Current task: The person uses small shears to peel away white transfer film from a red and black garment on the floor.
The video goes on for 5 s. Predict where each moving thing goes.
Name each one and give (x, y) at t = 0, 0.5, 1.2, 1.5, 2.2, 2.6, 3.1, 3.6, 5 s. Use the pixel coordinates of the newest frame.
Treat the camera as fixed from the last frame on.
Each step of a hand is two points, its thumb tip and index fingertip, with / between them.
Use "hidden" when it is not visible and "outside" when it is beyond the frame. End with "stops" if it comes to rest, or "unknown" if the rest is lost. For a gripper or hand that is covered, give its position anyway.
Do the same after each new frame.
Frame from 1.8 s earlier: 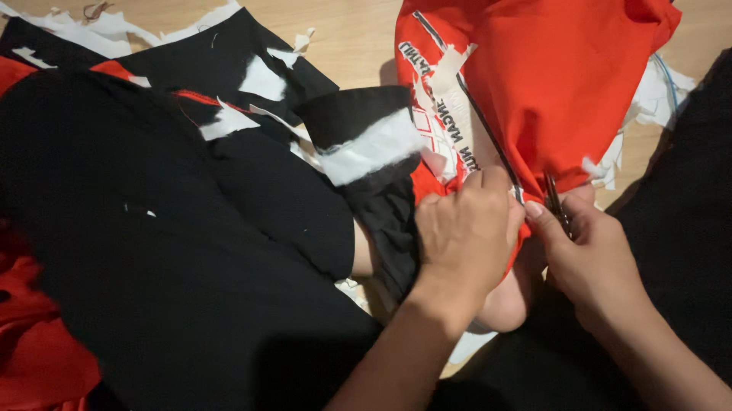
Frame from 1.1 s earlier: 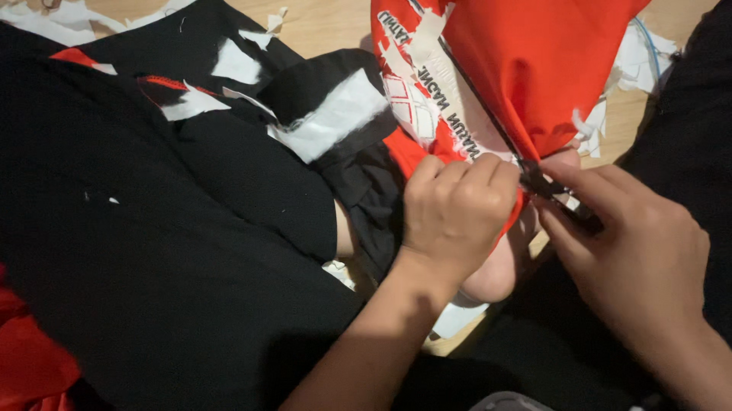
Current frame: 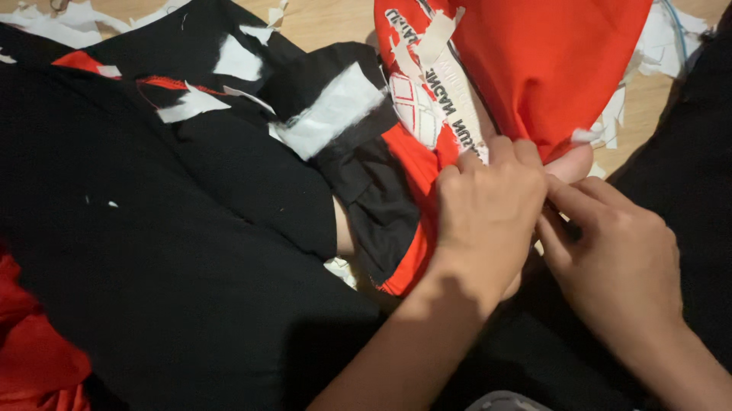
small black thread shears: (568, 225) (565, 183) (566, 175) (575, 188) (560, 193) (553, 189) (542, 187) (551, 187) (542, 187)
red and black garment: (467, 103) (467, 102) (469, 108) (472, 108) (476, 113) (479, 111) (477, 119) (469, 114) (461, 104)
left hand: (576, 156)/(519, 166) (514, 172)/(505, 172) (511, 193)/(502, 175) (517, 203)/(505, 185) (510, 211)/(501, 193) (511, 203)/(500, 186) (511, 205)/(505, 196) (503, 213)/(497, 197) (498, 179)/(483, 178)
right hand: (538, 215)/(532, 186) (528, 179)/(521, 192) (523, 184)/(519, 201) (531, 205)/(533, 209) (523, 206)/(522, 223) (525, 208)/(507, 205) (523, 216)/(522, 231) (528, 207)/(531, 230) (530, 196)/(530, 166)

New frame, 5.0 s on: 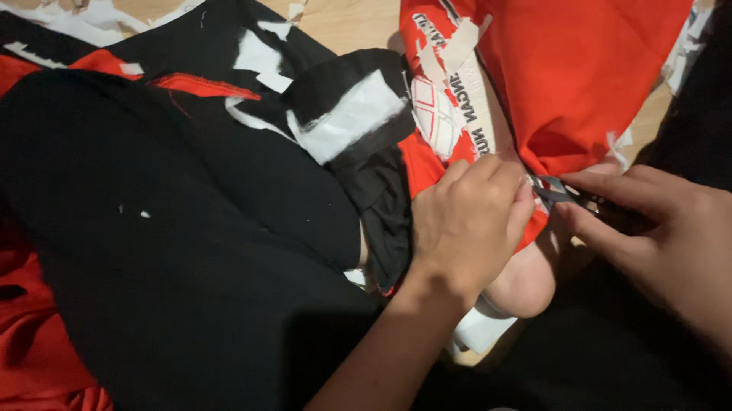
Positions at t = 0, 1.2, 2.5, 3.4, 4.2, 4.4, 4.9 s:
small black thread shears: (578, 200) (569, 214) hidden (541, 186) (587, 148) (602, 145) (588, 201)
red and black garment: (492, 108) (496, 111) (499, 114) (499, 130) (493, 127) (501, 128) (512, 151)
left hand: (529, 190)/(513, 188) (522, 197)/(508, 194) (537, 181)/(535, 211) (541, 203)/(528, 222) (519, 210)/(511, 187) (494, 196)/(489, 165) (505, 163)/(468, 205)
right hand: (564, 210)/(565, 176) (544, 229)/(542, 191) (553, 214)/(548, 170) (556, 221)/(538, 185) (529, 156)/(573, 199) (558, 160)/(561, 184) (623, 106)/(615, 158)

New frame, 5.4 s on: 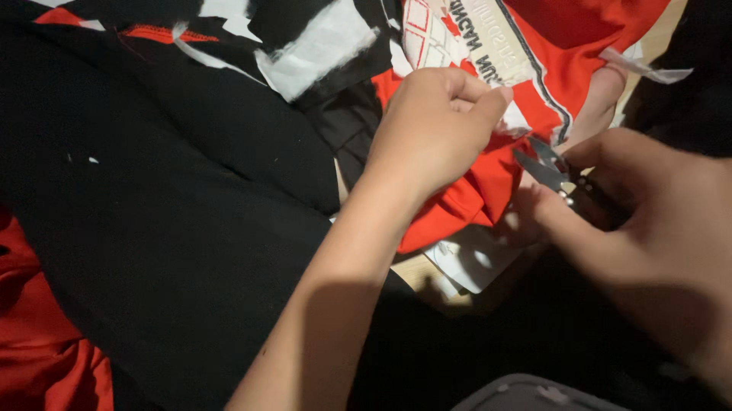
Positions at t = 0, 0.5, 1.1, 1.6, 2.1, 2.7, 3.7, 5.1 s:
small black thread shears: (566, 180) (565, 149) (558, 138) (563, 138) (562, 122) (564, 134) (555, 144) (562, 132)
red and black garment: (498, 69) (493, 67) (492, 65) (491, 63) (490, 64) (492, 61) (497, 34) (484, 37)
left hand: (502, 89)/(503, 121) (515, 91)/(514, 114) (516, 97)/(495, 101) (512, 104)/(500, 103) (519, 99)/(531, 124) (525, 97)/(542, 115) (519, 98)/(497, 136) (525, 92)/(495, 122)
right hand: (527, 191)/(556, 183) (536, 161)/(554, 150) (531, 146)/(585, 188) (539, 147)/(561, 155) (537, 135)/(578, 109) (531, 137)/(559, 110) (522, 141)/(531, 86) (535, 124)/(540, 57)

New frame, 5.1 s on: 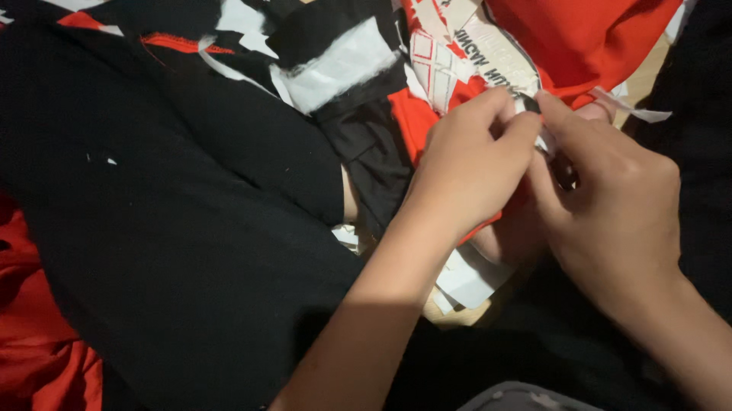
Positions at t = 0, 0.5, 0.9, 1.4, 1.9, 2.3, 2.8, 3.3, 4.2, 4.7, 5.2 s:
small black thread shears: (557, 160) (551, 151) (559, 155) (547, 147) (557, 78) (607, 107) (587, 99) (561, 101) (572, 59) (566, 79) (549, 75)
red and black garment: (492, 71) (492, 73) (491, 71) (452, 63) (443, 45) (490, 70) (493, 69) (485, 72) stops
left hand: (526, 122)/(499, 148) (526, 121)/(496, 148) (524, 117)/(494, 151) (507, 112)/(493, 145) (474, 109)/(455, 145) (481, 94)/(477, 65) (481, 117)/(495, 56) (474, 128)/(485, 61) (469, 137)/(487, 67) (470, 133)/(483, 75) (469, 134)/(482, 80)
right hand: (533, 152)/(540, 91) (531, 152)/(531, 91) (544, 159)/(538, 93) (526, 150)/(513, 88) (547, 100)/(551, 75) (593, 118)/(605, 96) (567, 114)/(589, 79) (541, 111)/(553, 86) (570, 65)/(570, 46) (567, 92)/(571, 76) (547, 85)/(542, 74)

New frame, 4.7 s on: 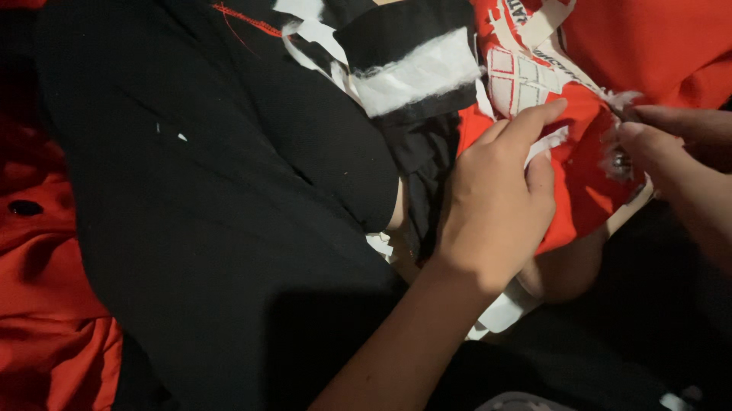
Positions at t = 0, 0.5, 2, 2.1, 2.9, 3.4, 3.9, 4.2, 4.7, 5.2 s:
small black thread shears: (627, 116) (615, 111) (623, 128) (623, 130) hidden hidden hidden (624, 80) (619, 99) (554, 112)
red and black garment: (560, 97) (557, 97) (559, 97) (560, 98) (558, 99) (548, 99) (539, 105) (517, 104) (532, 108) (514, 116)
left hand: (534, 157)/(558, 102) (532, 158)/(556, 106) (532, 158)/(560, 109) (535, 158)/(561, 111) (559, 159)/(566, 114) (503, 77)/(503, 51) (413, 24)/outside (385, 24)/(320, 25) (513, 91)/(496, 61) (516, 75)/(497, 103)
right hand: (627, 130)/(631, 114) (613, 121)/(606, 109) (635, 135)/(630, 137) (624, 135)/(622, 137) unknown

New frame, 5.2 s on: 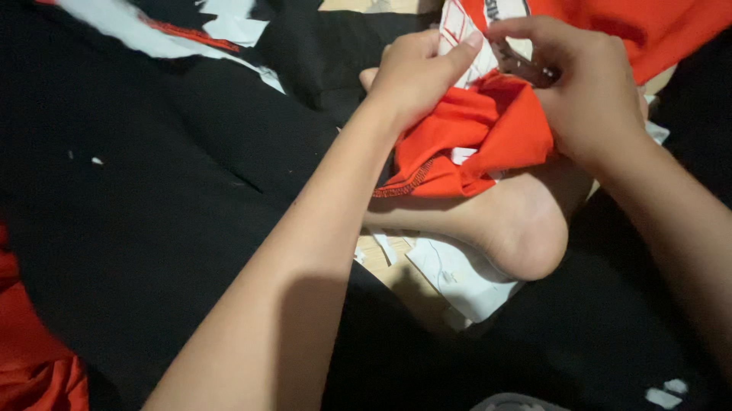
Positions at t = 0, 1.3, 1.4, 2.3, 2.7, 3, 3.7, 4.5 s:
small black thread shears: (530, 69) (552, 56) (545, 60) (543, 65) (539, 68) stops
left hand: (478, 32)/(467, 68) (468, 4)/(477, 37) (469, 6)/(478, 36) (472, 9)/(477, 35) (478, 8)/(480, 39) (479, 10)/(480, 41) (488, 58)/(457, 12) (486, 58)/(460, 16)
right hand: (496, 77)/(494, 35) (523, 59)/(534, 22) (519, 63)/(530, 22) (522, 76)/(524, 39) (519, 83)/(521, 44) (516, 91)/(520, 45) (518, 91)/(522, 46) (510, 89)/(522, 40)

